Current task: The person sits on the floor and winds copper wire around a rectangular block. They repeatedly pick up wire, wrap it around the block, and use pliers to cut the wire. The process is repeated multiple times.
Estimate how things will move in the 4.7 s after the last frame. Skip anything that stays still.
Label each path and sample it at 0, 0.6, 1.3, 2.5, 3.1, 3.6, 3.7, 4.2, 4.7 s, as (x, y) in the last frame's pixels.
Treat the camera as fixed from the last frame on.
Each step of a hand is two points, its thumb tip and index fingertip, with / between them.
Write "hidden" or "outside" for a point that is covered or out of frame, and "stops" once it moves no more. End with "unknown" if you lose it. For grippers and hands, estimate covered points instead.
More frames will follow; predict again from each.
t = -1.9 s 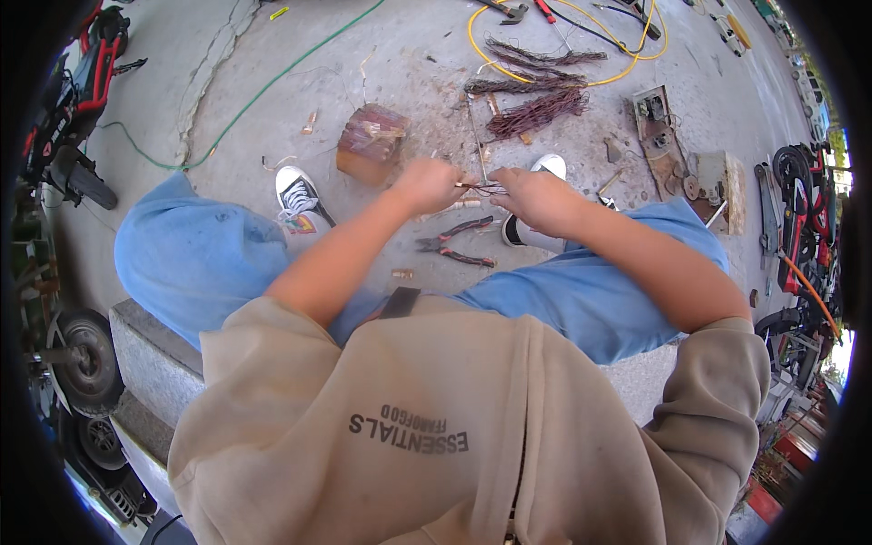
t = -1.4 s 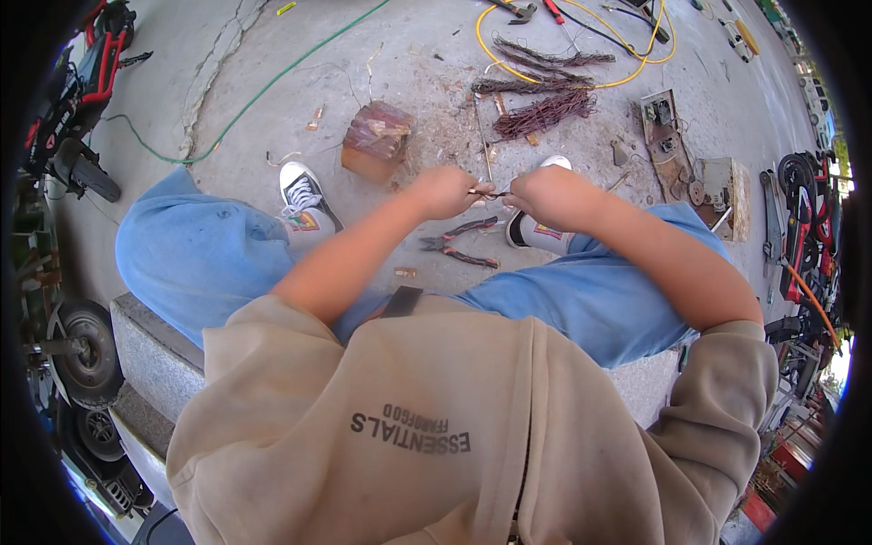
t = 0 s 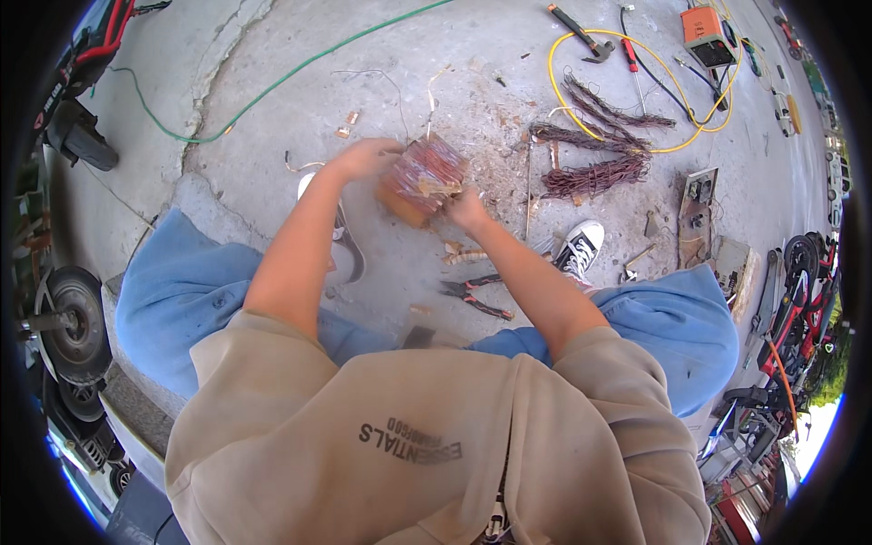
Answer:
copper-wound transformer block: (422, 180) (424, 181) (438, 232) (419, 175) (419, 183) stops
copper wire bundle with white sleeve: hidden hidden (381, 179) (470, 206) (393, 171) (327, 145) (297, 138) (314, 141) (372, 69)
left hand: (393, 157)/(399, 154) (383, 158)/(383, 162) (351, 154)/(360, 145) (388, 148)/(396, 150) (393, 159)/(401, 163) (303, 131)/(308, 134) (270, 122)/(278, 126) (281, 131)/(289, 120) (384, 146)/(396, 146)
right hand: (435, 195)/(432, 186) (441, 199)/(440, 190) (341, 236)/(337, 146) (482, 218)/(481, 226) (439, 201)/(436, 195) (496, 148)/(494, 150) (484, 132)/(481, 131) (328, 166)/(342, 161) (359, 90)/(363, 120)

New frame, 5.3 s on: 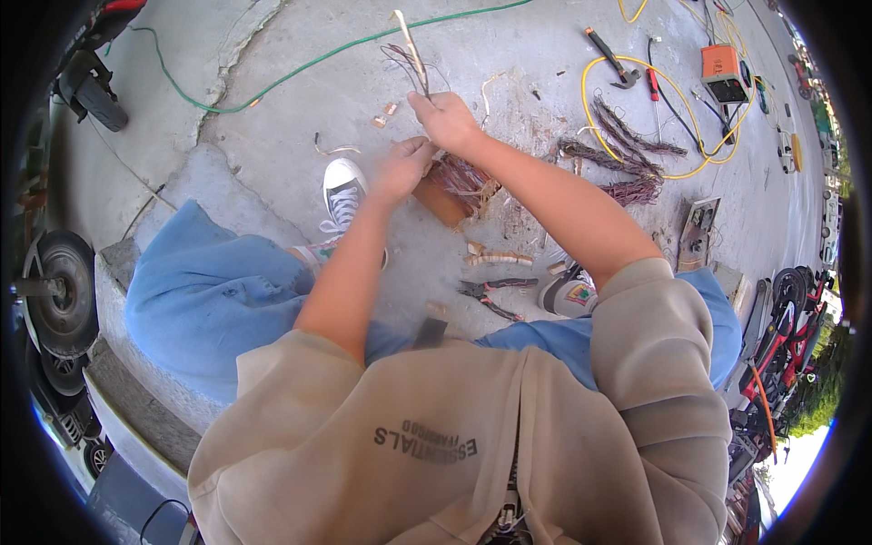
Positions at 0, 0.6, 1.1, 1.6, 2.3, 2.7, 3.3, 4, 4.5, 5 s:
copper-wound transformer block: (454, 189) (454, 189) (454, 189) (454, 189) (454, 189) (454, 189) (438, 170) (449, 194) stops
copper wire bundle with white sleeve: (418, 74) (807, 197) (617, 243) (465, 184) (541, 188) (566, 188) (530, 200) (500, 187) (501, 187) (489, 189)
left hand: (434, 142)/(431, 158) (520, 200)/(521, 207) (581, 253)/(563, 234) (481, 145)/(472, 167) (573, 191)/(541, 211) (589, 202)/(554, 211) (412, 146)/(400, 157) (423, 199)/(436, 193) (440, 191)/(446, 191) (424, 183)/(433, 185)
right hand: (410, 89)/(423, 120) (810, 112)/(787, 163) (653, 258)/(661, 251) (456, 201)/(464, 186) (500, 211)/(508, 191) (499, 205)/(500, 189) (507, 190)/(506, 186) (471, 194)/(463, 190) (480, 189)/(474, 185) (482, 184)/(480, 182)

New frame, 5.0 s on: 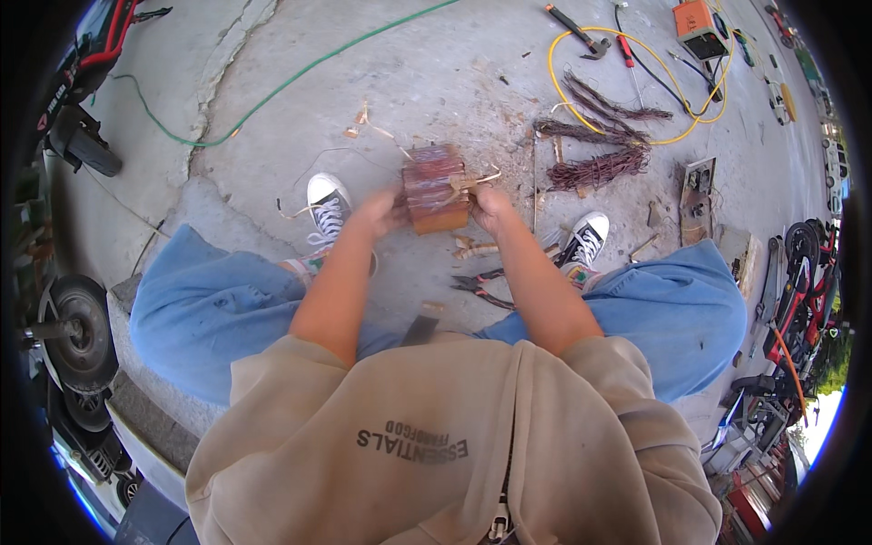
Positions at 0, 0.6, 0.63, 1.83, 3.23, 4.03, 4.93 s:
copper wire bundle with white sleeve: (473, 183) (386, 189) (383, 189) (534, 38) (511, 153) (489, 171) (364, 194)
left hand: (406, 186)/(416, 187) (377, 179)/(380, 181) (374, 180)/(378, 182) (421, 171)/(420, 158) (397, 193)/(406, 185) (415, 187)/(418, 186) (355, 196)/(349, 200)
right hand: (465, 179)/(464, 177) (458, 179)/(450, 181) (458, 178)/(450, 180) (511, 46)/(490, 77) (483, 156)/(476, 162) (466, 182)/(458, 178) (487, 130)/(483, 124)

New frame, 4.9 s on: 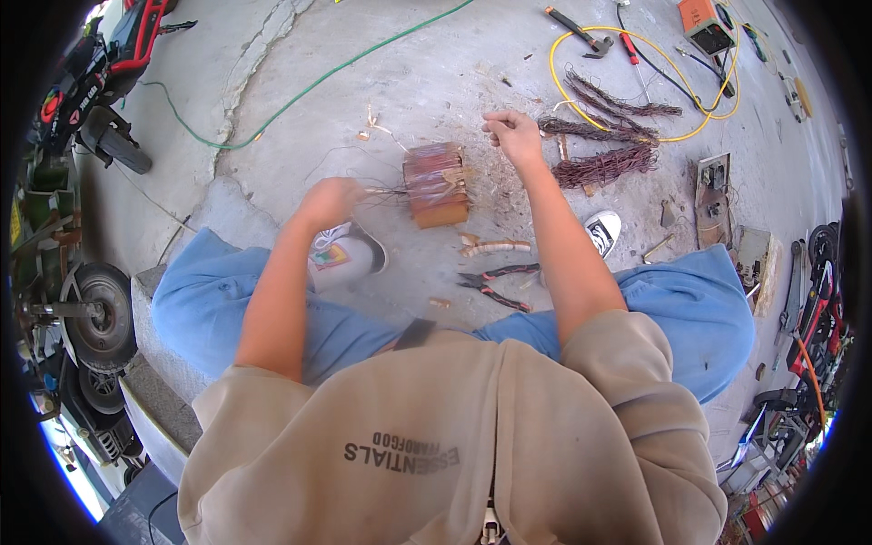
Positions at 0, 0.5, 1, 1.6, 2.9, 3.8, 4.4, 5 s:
copper wire bundle with white sleeve: (371, 192) (358, 205) (384, 150) (293, 184) (499, 167) (557, 178) (528, 172) (523, 182)
left hand: (361, 194)/(357, 199) (350, 208)/(348, 209) (393, 206)/(389, 188) (385, 212)/(383, 208) (513, 186)/(497, 163) (527, 175)/(504, 162) (505, 174)/(481, 162) (510, 189)/(477, 190)
right hand: (485, 129)/(483, 124) (363, 221)/(366, 182) (369, 142)/(374, 173) (283, 190)/(289, 223) (519, 189)/(518, 170) (554, 154)/(566, 196) (543, 197)/(561, 211) (533, 199)/(569, 200)

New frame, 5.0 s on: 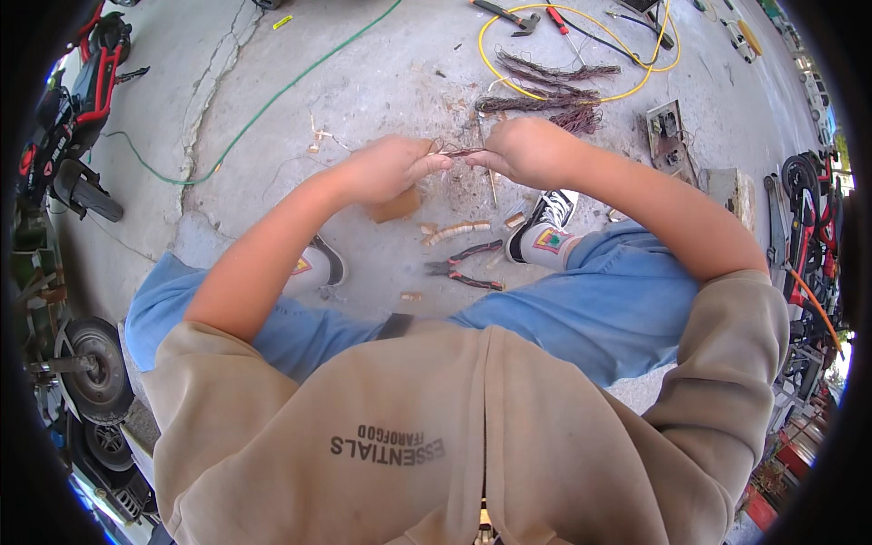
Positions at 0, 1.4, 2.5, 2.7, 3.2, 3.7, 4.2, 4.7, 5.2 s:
copper wire bundle with white sleeve: (458, 154) (503, 80) (440, 198) (440, 203) (428, 185) (426, 194) (334, 202) (273, 201) (337, 117)
left hand: (446, 163)/(417, 172) (433, 220)/(430, 209) (372, 200)/(381, 191) (365, 202)/(372, 198) (348, 207)/(351, 206) (348, 204)/(349, 201) (320, 199)/(320, 200) (242, 195)/(243, 196) (276, 182)/(273, 168)
right hand: (469, 167)/(506, 162) (511, 85)/(511, 102) (428, 149)/(428, 147) (429, 146)/(429, 145) (426, 177)/(423, 177) (424, 185)/(425, 195) (414, 185)/(414, 181) (356, 117)/(356, 107) (321, 108)/(322, 137)

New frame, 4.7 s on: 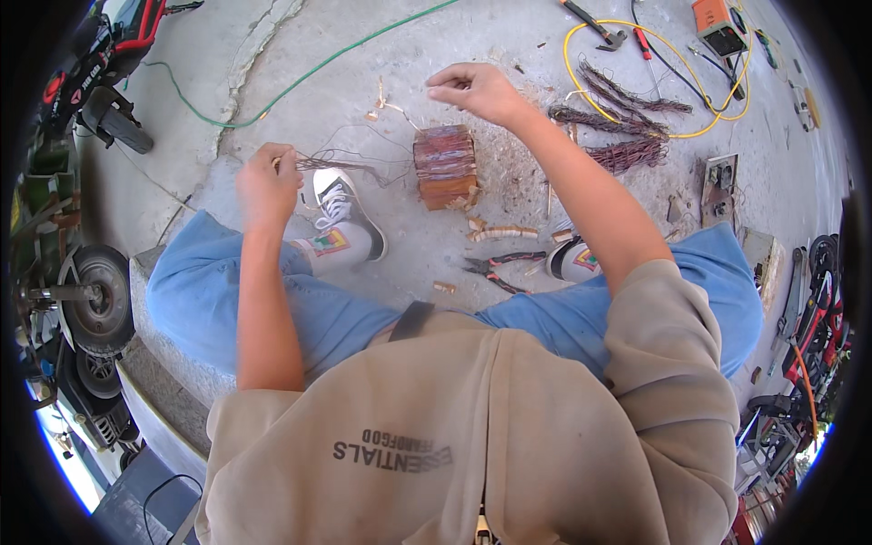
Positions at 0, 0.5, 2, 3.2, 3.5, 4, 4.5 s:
copper wire bundle with white sleeve: (327, 165) (417, 91) (425, 108) (364, 130) (309, 105) (710, 49) (442, 104)
left hand: (295, 152)/(295, 154) (335, 146)/(332, 129) (389, 202)/(388, 199) (361, 159)/(357, 164) (247, 127)/(250, 131) (461, 132)/(466, 149) (412, 48)/(426, 72)
right hand: (436, 95)/(435, 84) (402, 78)/(396, 108) (414, 86)/(416, 116) (349, 129)/(355, 162) (283, 58)/(298, 141) unknown

